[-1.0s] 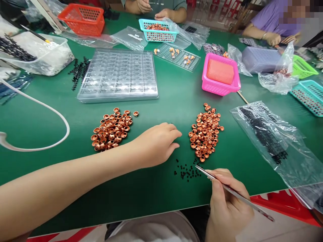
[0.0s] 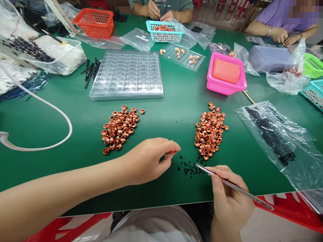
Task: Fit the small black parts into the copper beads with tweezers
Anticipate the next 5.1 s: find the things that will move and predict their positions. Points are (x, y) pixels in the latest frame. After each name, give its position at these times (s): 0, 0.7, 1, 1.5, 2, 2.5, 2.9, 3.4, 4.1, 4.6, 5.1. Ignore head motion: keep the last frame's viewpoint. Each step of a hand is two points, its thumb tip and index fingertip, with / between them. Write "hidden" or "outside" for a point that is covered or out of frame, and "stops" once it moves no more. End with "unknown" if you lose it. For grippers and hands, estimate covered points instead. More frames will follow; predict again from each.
metal tweezers: (234, 187) (218, 179) (216, 180) (215, 181) (215, 188) (217, 188) (218, 188) (221, 186) (216, 184) (216, 182) (221, 194)
copper bead: (173, 152) (175, 162) hidden hidden hidden (171, 164) (171, 164) (172, 160) (173, 159) (173, 159) (175, 164)
left hand: (170, 154)/(179, 153) (171, 162)/(174, 167) (167, 162)/(175, 166) (164, 164)/(174, 169) (168, 166)/(173, 167) (168, 167)/(168, 166) (168, 166)/(170, 166) (167, 160)/(173, 162) (168, 161)/(174, 161) (169, 161)/(174, 162) (171, 165)/(176, 166)
right hand: (213, 176)/(215, 175) (201, 172)/(200, 170) (199, 172)/(198, 170) (198, 173)/(197, 171) (197, 175)/(195, 172) (199, 176)/(199, 174) (199, 176)/(199, 173) (202, 174)/(203, 173) (198, 174)/(197, 172) (199, 173)/(198, 171) (201, 179)/(202, 178)

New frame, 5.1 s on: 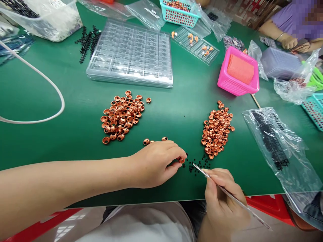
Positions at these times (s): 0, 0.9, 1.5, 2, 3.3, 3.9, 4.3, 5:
metal tweezers: (231, 196) (218, 196) (216, 199) (217, 199) (222, 202) (226, 200) (225, 199) (250, 196)
left hand: (178, 161)/(183, 163) (181, 165)/(185, 166) (181, 164)/(185, 165) (181, 164)/(185, 165) (183, 164)/(189, 169) (184, 164)/(190, 167) (184, 164)/(189, 164) (185, 150)/(186, 149)
right hand: (208, 178)/(212, 178) (197, 179)/(199, 178) (195, 180)/(197, 179) (196, 181)/(199, 180) (199, 183)/(202, 181) (202, 182)/(208, 182) (202, 181)/(206, 181) (230, 180)/(239, 182)

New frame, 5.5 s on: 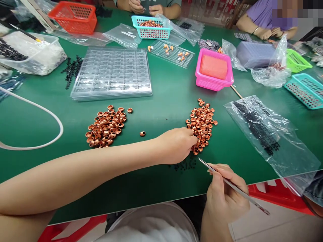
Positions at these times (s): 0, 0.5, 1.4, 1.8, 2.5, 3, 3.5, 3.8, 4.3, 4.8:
metal tweezers: (234, 186) (231, 184) (205, 174) (205, 176) (205, 175) (203, 176) (205, 178) (210, 183) (202, 185) (200, 188)
copper bead: hidden (180, 150) (164, 156) (162, 156) (164, 160) (164, 160) (165, 160) (164, 158) (167, 162) (167, 163)
left hand: (190, 147)/(191, 149) (177, 150)/(180, 151) (157, 154)/(170, 155) (159, 155)/(164, 158) (159, 157)/(165, 162) (158, 161)/(165, 163) (162, 161)/(165, 162) (161, 160)/(165, 161) (165, 164)/(170, 163) (169, 168)/(171, 165)
right hand: (215, 172)/(219, 172) (214, 172)/(218, 172) (190, 169)/(188, 167) (189, 170)/(187, 169) (189, 169)/(187, 168) (187, 170)/(186, 167) (189, 170)/(188, 168) (194, 171)/(195, 171) (185, 176)/(185, 173) (183, 177)/(182, 173)

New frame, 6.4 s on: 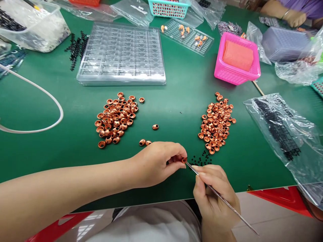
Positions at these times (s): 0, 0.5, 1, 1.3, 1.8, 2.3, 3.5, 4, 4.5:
metal tweezers: (222, 198) (222, 200) (221, 200) (222, 199) (221, 201) (219, 200) (222, 197) (233, 192) (248, 223)
copper bead: (184, 160) (184, 160) (184, 159) (184, 160) (182, 162) (183, 161) (184, 160) (186, 165) (187, 169)
left hand: (183, 163)/(186, 162) (183, 164)/(185, 161) (183, 163)/(185, 161) (184, 164)/(185, 162) (182, 163)/(184, 164) (181, 164)/(186, 163) (184, 161)/(188, 162) (187, 171)/(190, 168) (189, 175)/(191, 174)
right hand: (197, 179)/(200, 177) (198, 179)/(200, 178) (198, 179)/(200, 179) (198, 179)/(200, 178) (197, 181)/(198, 179) (194, 179)/(196, 177) (198, 179)/(200, 177) (212, 181)/(218, 180) (228, 200)/(215, 186)

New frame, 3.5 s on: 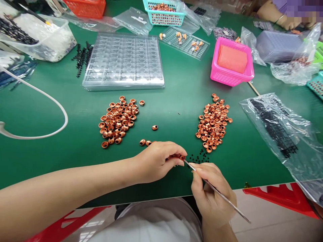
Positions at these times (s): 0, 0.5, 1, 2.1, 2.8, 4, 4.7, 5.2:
metal tweezers: (217, 191) (228, 186) (239, 212) (197, 205) (200, 211) (199, 210) (194, 202) (197, 200)
copper bead: (182, 158) (183, 162) (184, 166) (183, 181) (185, 185) (185, 185) (183, 178) (184, 174)
left hand: (182, 159)/(185, 159) (185, 168)/(187, 165) (186, 172)/(188, 170) (184, 182)/(190, 186) (184, 188)/(188, 193) (183, 186)/(186, 193) (182, 180)/(184, 185) (184, 179)/(188, 179)
right hand: (195, 176)/(196, 172) (209, 177)/(213, 176) (222, 193)/(210, 180) (196, 195)/(183, 189) (195, 198)/(182, 195) (194, 198)/(183, 196) (190, 190)/(183, 192) (192, 186)/(183, 186)

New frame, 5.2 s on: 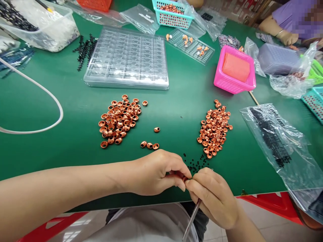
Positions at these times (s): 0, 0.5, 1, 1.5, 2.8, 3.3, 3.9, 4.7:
metal tweezers: (197, 207) (213, 212) (199, 209) (196, 206) (196, 211) (207, 213) (198, 209) (199, 209)
right hand: (193, 193)/(184, 192) (200, 188)/(198, 184) (193, 197)/(186, 191) (192, 198)/(183, 192) (192, 200)/(181, 193) (197, 193)/(193, 188) (195, 199)/(185, 188) (193, 198)/(181, 192)

